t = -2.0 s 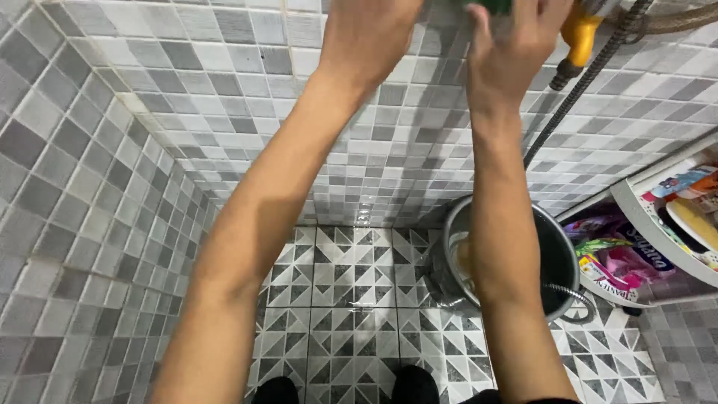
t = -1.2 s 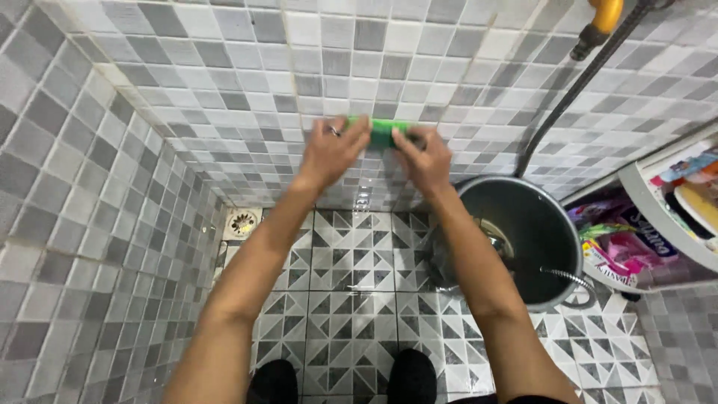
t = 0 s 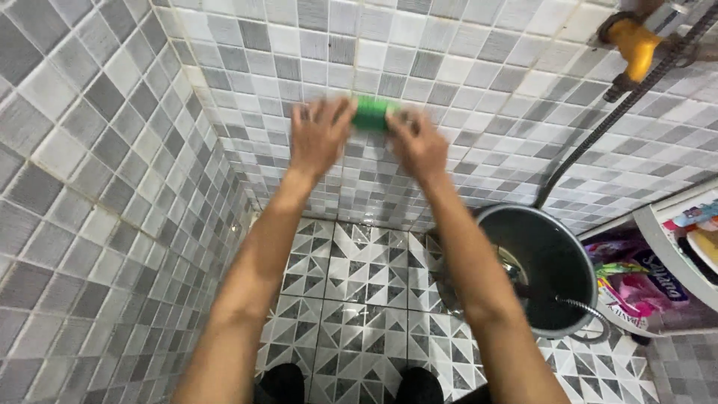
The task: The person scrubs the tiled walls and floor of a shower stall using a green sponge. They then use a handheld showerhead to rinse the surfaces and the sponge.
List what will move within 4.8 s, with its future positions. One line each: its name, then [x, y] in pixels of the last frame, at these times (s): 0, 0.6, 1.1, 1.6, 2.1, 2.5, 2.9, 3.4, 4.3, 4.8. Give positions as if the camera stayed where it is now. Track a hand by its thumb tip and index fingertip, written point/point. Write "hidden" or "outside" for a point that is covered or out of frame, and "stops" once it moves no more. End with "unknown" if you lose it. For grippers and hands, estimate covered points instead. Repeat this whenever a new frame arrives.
green scrub brush: [372, 114] [388, 79] [373, 159] [367, 168] [442, 155] [459, 186] [426, 213] [407, 218] [405, 186] [404, 195]
left hand: [347, 123]/[356, 99] [357, 81]/[371, 59] [353, 160]/[359, 150] [351, 165]/[353, 159] [334, 153]/[340, 129] [330, 146]/[333, 103] [335, 142]/[332, 102] [336, 138]/[323, 106] [330, 142]/[316, 111] [330, 144]/[316, 111]
right hand: [394, 119]/[396, 116] [401, 96]/[412, 78] [386, 169]/[388, 159] [382, 172]/[381, 169] [432, 169]/[459, 160] [441, 188]/[474, 189] [415, 207]/[418, 219] [408, 212]/[396, 223] [404, 178]/[412, 191] [403, 187]/[421, 199]

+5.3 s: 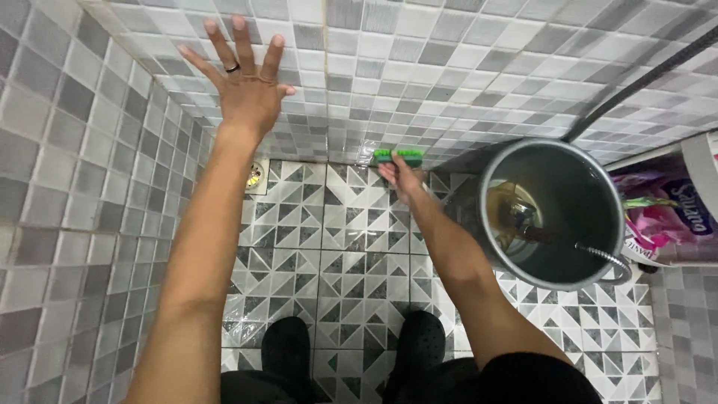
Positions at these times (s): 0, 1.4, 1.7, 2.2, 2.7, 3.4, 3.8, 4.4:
green scrub brush: [397, 158] [335, 112] [333, 95] [375, 174] [312, 148] outside [240, 80] outside
left hand: [303, 79]/[277, 37] [296, 79]/[282, 36] [274, 79]/[279, 41] [263, 81]/[277, 50] [272, 85]/[273, 42] [208, 76]/[174, 10] [179, 81]/[115, 2] [154, 37]/outside
right hand: [394, 151]/[386, 154] [330, 106]/[329, 109] [328, 90]/[325, 93] [367, 165]/[367, 173] [303, 147]/[302, 151] outside [258, 77]/[236, 61] outside

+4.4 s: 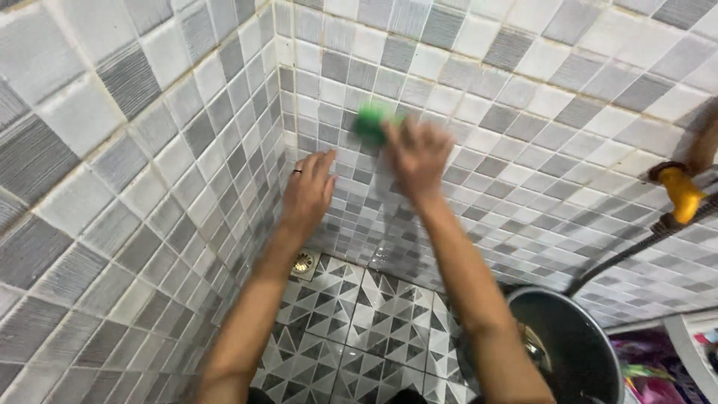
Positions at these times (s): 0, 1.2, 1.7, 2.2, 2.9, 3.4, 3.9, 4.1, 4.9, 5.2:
green scrub brush: [381, 127] [395, 14] [333, 193] [333, 33] [390, 16] [364, 219] [391, 193] [406, 178] [346, 169] [324, 166]
left hand: [335, 175]/[335, 151] [362, 40]/outside [320, 201]/[341, 186] [316, 51]/[318, 22] [370, 40]/[393, 7] [360, 215]/[376, 210] unknown
right hand: [392, 133]/[395, 115] [446, 169]/[457, 161] [460, 165]/[458, 163] [451, 163]/[450, 161] [451, 170]/[449, 167] [486, 173]/[477, 163] [490, 176]/[483, 162] [491, 179]/[487, 165] [483, 173]/[479, 163] [480, 172]/[476, 164]

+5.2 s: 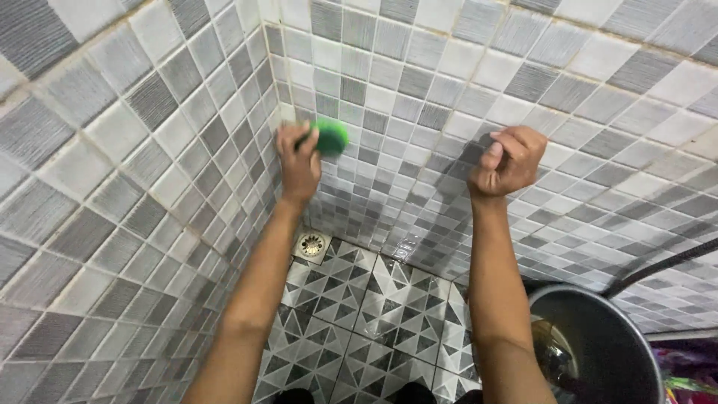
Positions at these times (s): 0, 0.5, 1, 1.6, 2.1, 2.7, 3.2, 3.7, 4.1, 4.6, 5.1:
green scrub brush: [320, 138] [357, 162] [392, 184] [323, 23] [349, 144] [383, 206] [319, 136] [358, 143] [397, 210] [316, 148] [364, 152]
left hand: [315, 146]/[320, 128] [361, 32]/[390, 2] [387, 183]/[405, 185] [310, 44]/[319, 12] [339, 148]/[358, 134] [388, 207]/[395, 209] [315, 139]/[321, 128] [354, 144]/[369, 138] [405, 215]/[407, 219] [307, 152]/[317, 143] [366, 159]/[374, 153]
right hand: [497, 145]/[492, 136] [497, 143]/[491, 135] [513, 150]/[509, 134] [502, 149]/[498, 139] [499, 139]/[493, 138] [481, 152]/[480, 146] [478, 152]/[476, 149] [479, 153]/[475, 149] [497, 154]/[491, 147] [472, 152]/[470, 145] [465, 161]/[469, 148]

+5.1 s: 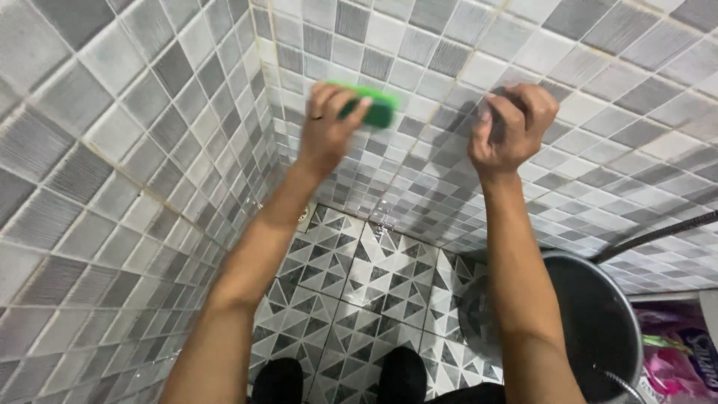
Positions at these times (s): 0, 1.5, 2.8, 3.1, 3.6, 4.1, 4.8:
green scrub brush: [359, 107] [303, 177] [352, 209] [373, 220] [375, 221] [320, 202] [308, 157]
left hand: [361, 115]/[371, 107] [317, 169]/[293, 167] [292, 116]/[314, 81] [288, 118]/[312, 80] [282, 114]/[310, 83] [286, 118]/[310, 83] [260, 114]/[289, 71]
right hand: [482, 116]/[488, 100] [339, 209]/[345, 205] [363, 206]/[363, 219] [377, 223]/[379, 226] [386, 222]/[385, 230] [323, 214]/[328, 208] [316, 156]/[316, 157]

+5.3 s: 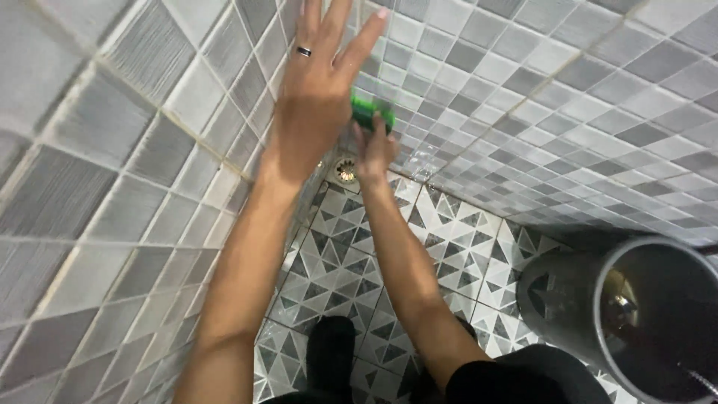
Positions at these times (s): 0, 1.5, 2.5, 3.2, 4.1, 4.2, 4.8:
green scrub brush: [367, 113] [365, 150] [393, 167] [477, 114] [541, 81] [536, 84] [434, 186]
left hand: [308, 63]/[380, 8] [318, 79]/[381, 18] [321, 77]/[384, 29] [357, 83]/[424, 30] stops
right hand: [376, 111]/[374, 115] [376, 147]/[377, 159] [406, 166]/[412, 179] [500, 121]/[501, 127] [575, 102]/[577, 93] [576, 101]/[577, 91] [447, 182]/[449, 192]

